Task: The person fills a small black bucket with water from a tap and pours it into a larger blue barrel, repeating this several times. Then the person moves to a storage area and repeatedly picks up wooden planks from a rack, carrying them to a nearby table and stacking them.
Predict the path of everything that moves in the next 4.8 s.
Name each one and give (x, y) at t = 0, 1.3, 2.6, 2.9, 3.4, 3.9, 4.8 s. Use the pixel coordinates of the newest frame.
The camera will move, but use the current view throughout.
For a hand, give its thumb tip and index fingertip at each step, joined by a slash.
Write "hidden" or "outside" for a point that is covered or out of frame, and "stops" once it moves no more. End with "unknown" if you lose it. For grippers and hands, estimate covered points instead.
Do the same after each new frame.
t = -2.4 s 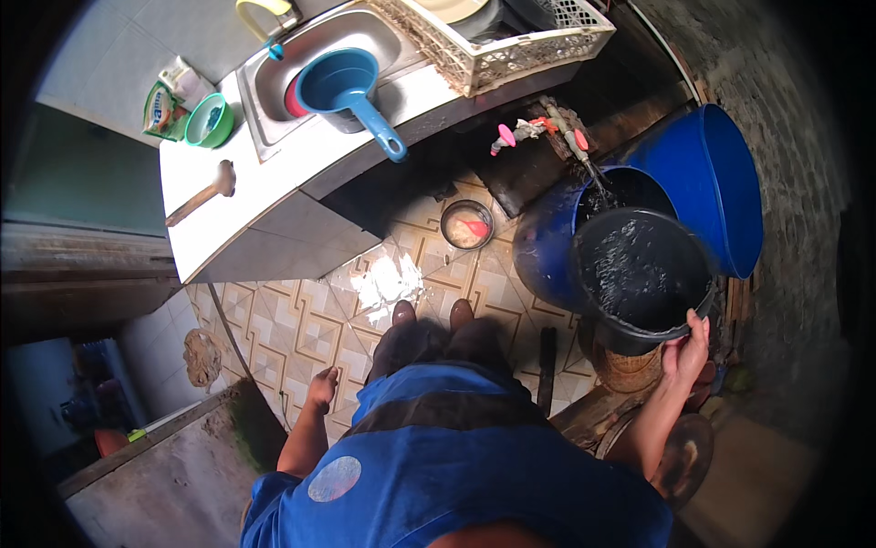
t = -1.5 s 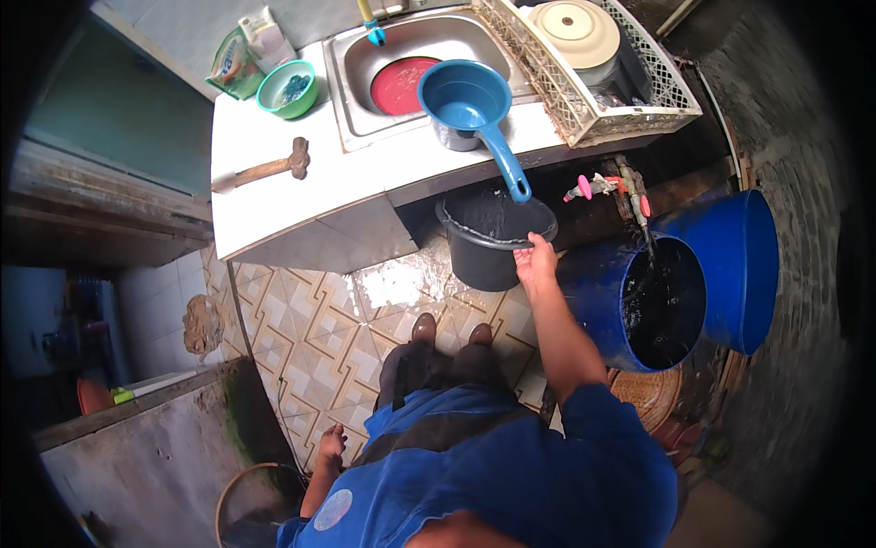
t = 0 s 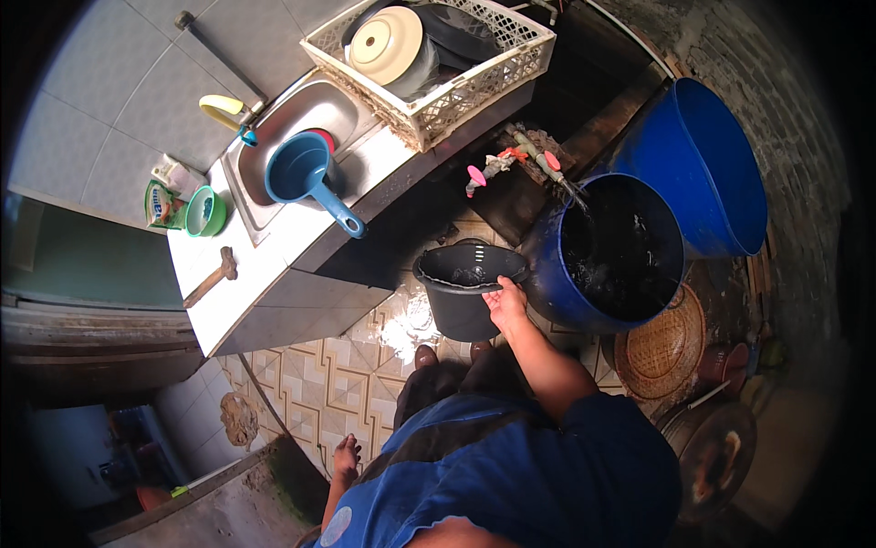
small black bucket: (468, 288) (388, 440) (406, 465) (406, 463) (401, 460) (377, 457) (393, 397)
small scrap of debris: hidden hidden (459, 292) (440, 308) (402, 351) (530, 395) hidden
left hand: (350, 435)/(352, 435) (398, 481)/(399, 475) (409, 488)/(412, 485) (412, 487)/(415, 483) (416, 493)/(415, 490) (388, 491)/(394, 492) (381, 427)/(372, 421)
right hand: (498, 275)/(502, 280) (411, 425)/(419, 427) (459, 296)/(464, 290) (442, 311)/(443, 309) (405, 357)/(405, 351) (524, 401)/(533, 399) (653, 401)/(649, 407)

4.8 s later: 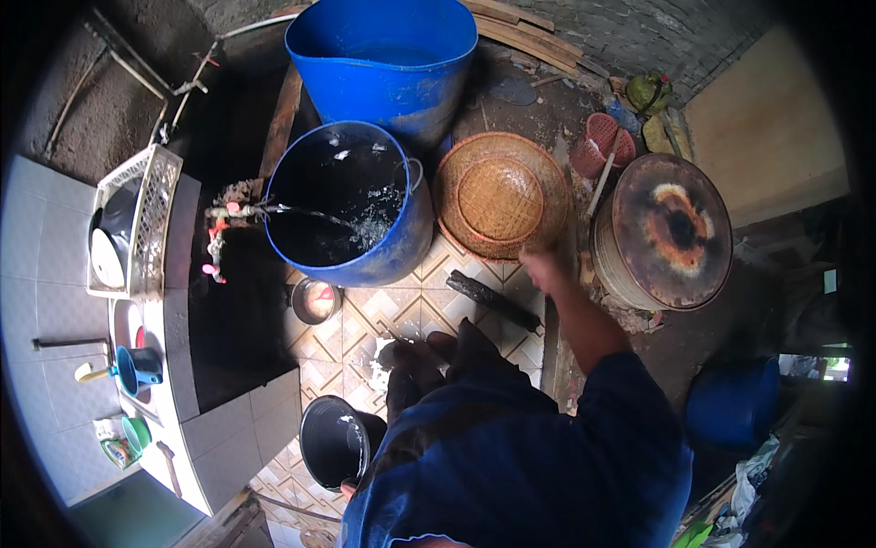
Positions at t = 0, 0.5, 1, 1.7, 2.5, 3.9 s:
small black bucket: (339, 441) (332, 410) (327, 389) (338, 385) (432, 358) (342, 201)
left hand: (351, 468)/(344, 469) (346, 440)/(346, 444) (336, 419)/(338, 417) (347, 418)/(347, 418) (435, 417)/(429, 413) (484, 463)/(488, 463)
right hand: (522, 254)/(525, 262) (513, 239)/(516, 238) (550, 355)/(555, 357) (548, 328)/(552, 333) (483, 315)/(487, 298) (352, 175)/(353, 169)

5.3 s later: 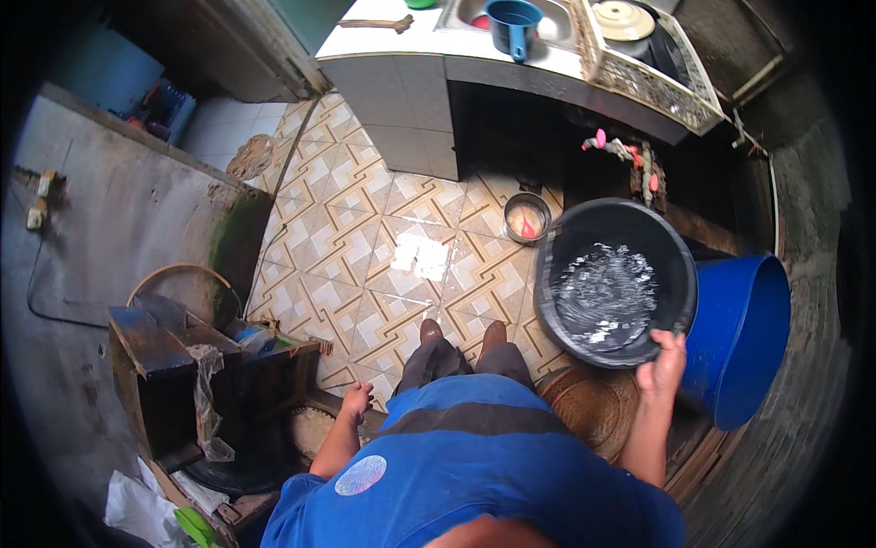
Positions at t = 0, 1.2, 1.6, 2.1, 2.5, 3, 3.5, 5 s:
small black bucket: (615, 282) (341, 262) (324, 282) (349, 271) (398, 254) (645, 245) (670, 291) (651, 302)
left hand: (371, 384)/(371, 386) (325, 446)/(326, 447) (324, 439)/(325, 439) (324, 436)/(323, 437) (333, 420)/(333, 421) (357, 392)/(357, 393) (365, 383)/(363, 384) (356, 365)/(356, 366)
right hand: (656, 332)/(668, 316) (366, 261)/(367, 262) (359, 284)/(364, 285) (394, 285)/(395, 289) (445, 265)/(449, 268) (675, 299)/(678, 291) (688, 321)/(690, 324) (672, 328)/(677, 329)

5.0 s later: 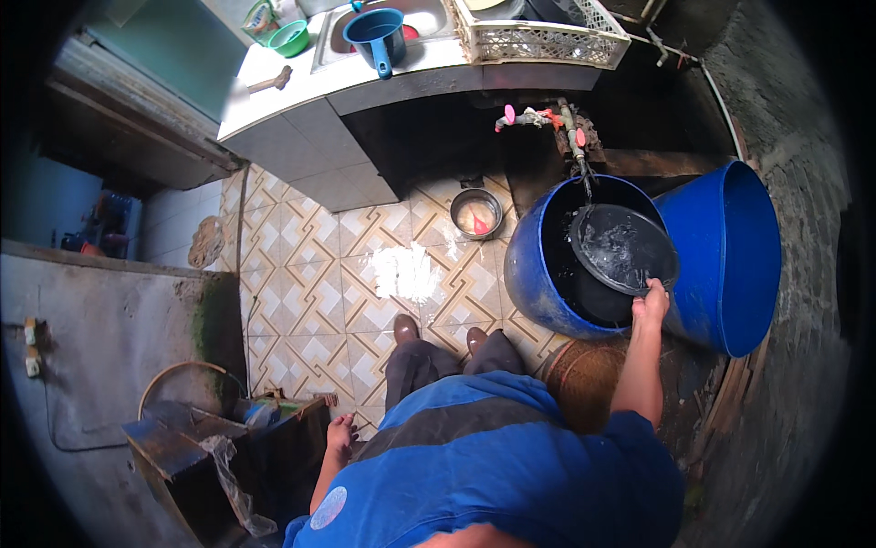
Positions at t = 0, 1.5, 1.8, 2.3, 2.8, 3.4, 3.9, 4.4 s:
small black bucket: (619, 260) (447, 442) (461, 418) (481, 395) (475, 380) (484, 356) (541, 391) (626, 272)
left hand: (351, 414)/(353, 415) (283, 240)/(283, 242) (290, 235)/(291, 236) (283, 255)/(283, 258) (268, 271)/(270, 275) (279, 284)/(279, 287) (311, 275)/(312, 278) (302, 262)/(304, 265)
right hand: (649, 280)/(656, 277) (451, 471)/(452, 476) (462, 448)/(465, 451) (493, 422)/(490, 423) (501, 374)/(499, 375) (514, 351)/(508, 358) (564, 426)/(566, 425) (653, 316)/(655, 312)

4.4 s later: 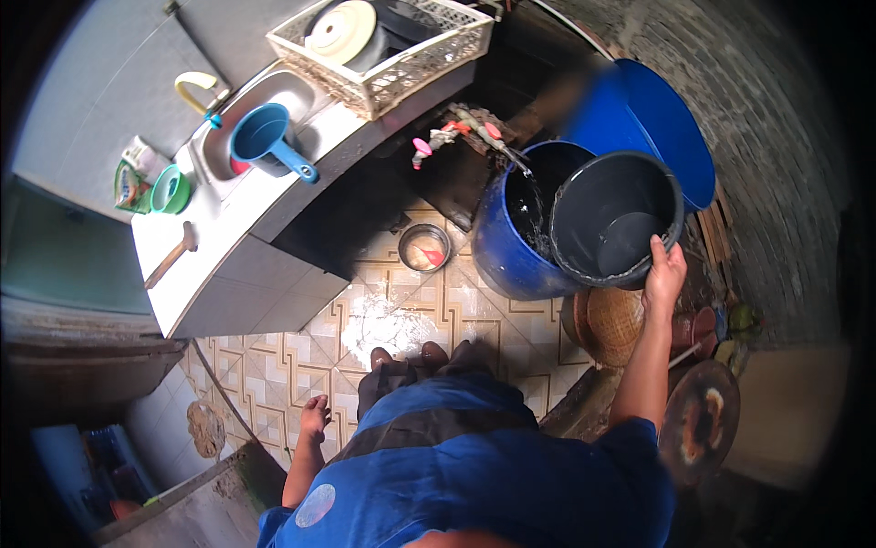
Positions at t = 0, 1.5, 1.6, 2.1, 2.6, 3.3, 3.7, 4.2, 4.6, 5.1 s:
small black bucket: (616, 221) (576, 213) (589, 211) (609, 302) (490, 334) (395, 259) (459, 298) (431, 315) (422, 242) (447, 288)
left hand: (324, 397)/(326, 397) (305, 436)/(305, 436) (303, 422)/(303, 422) (321, 409)/(323, 410) (301, 411)/(304, 412) (320, 456)/(324, 456) (294, 411)/(296, 411) (294, 433)/(296, 433) (302, 448)/(302, 446) (302, 427)/(303, 426)
right hand: (657, 238)/(655, 234) (615, 221)/(618, 219) (630, 228)/(633, 223) (663, 331)/(662, 320) (511, 303)/(515, 306) (424, 244)/(423, 243) (495, 302)/(494, 302) (455, 282)/(459, 285) (464, 214)/(464, 213) (471, 279)/(471, 283)

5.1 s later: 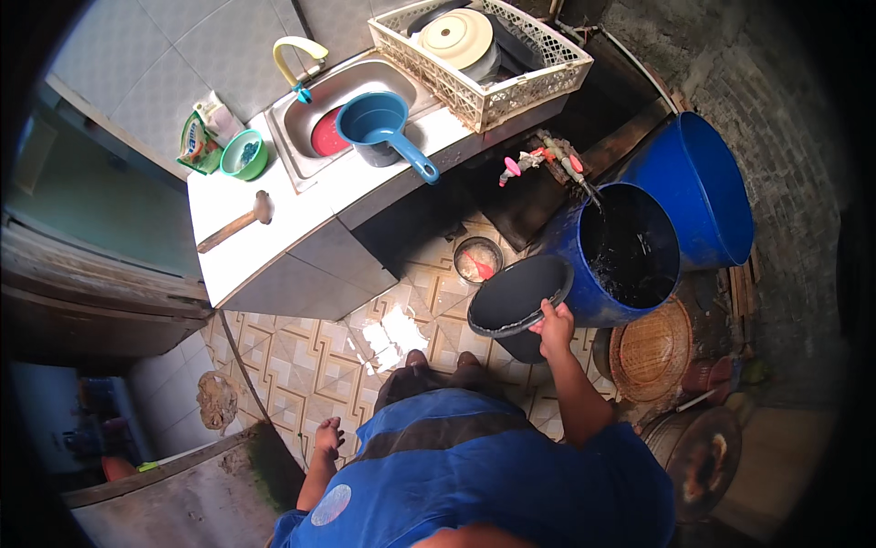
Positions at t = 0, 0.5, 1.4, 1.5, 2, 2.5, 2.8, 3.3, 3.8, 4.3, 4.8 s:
small black bucket: (520, 304) (503, 291) (552, 229) (534, 227) (299, 210) (377, 170) (629, 93) (653, 114) (614, 130) (603, 138) (589, 128)
left hand: (337, 418)/(337, 417) (338, 409)/(340, 411) (334, 398)/(336, 400) (333, 393)/(335, 394) (328, 405)/(331, 407) (330, 403)/(332, 402) (323, 366)/(325, 365) (348, 371)/(348, 376) (354, 385)/(346, 383) (358, 365)/(352, 358) (354, 364)/(352, 356)
right hand: (544, 299)/(543, 303) (481, 314)/(489, 310) (659, 282)/(658, 255) (661, 284)/(657, 240) (338, 202)/(331, 189) (518, 183)/(495, 144) (721, 181)/(714, 172) (683, 129)/(682, 134) (639, 137)/(638, 143) (621, 163)/(615, 171) (597, 234)/(591, 235)

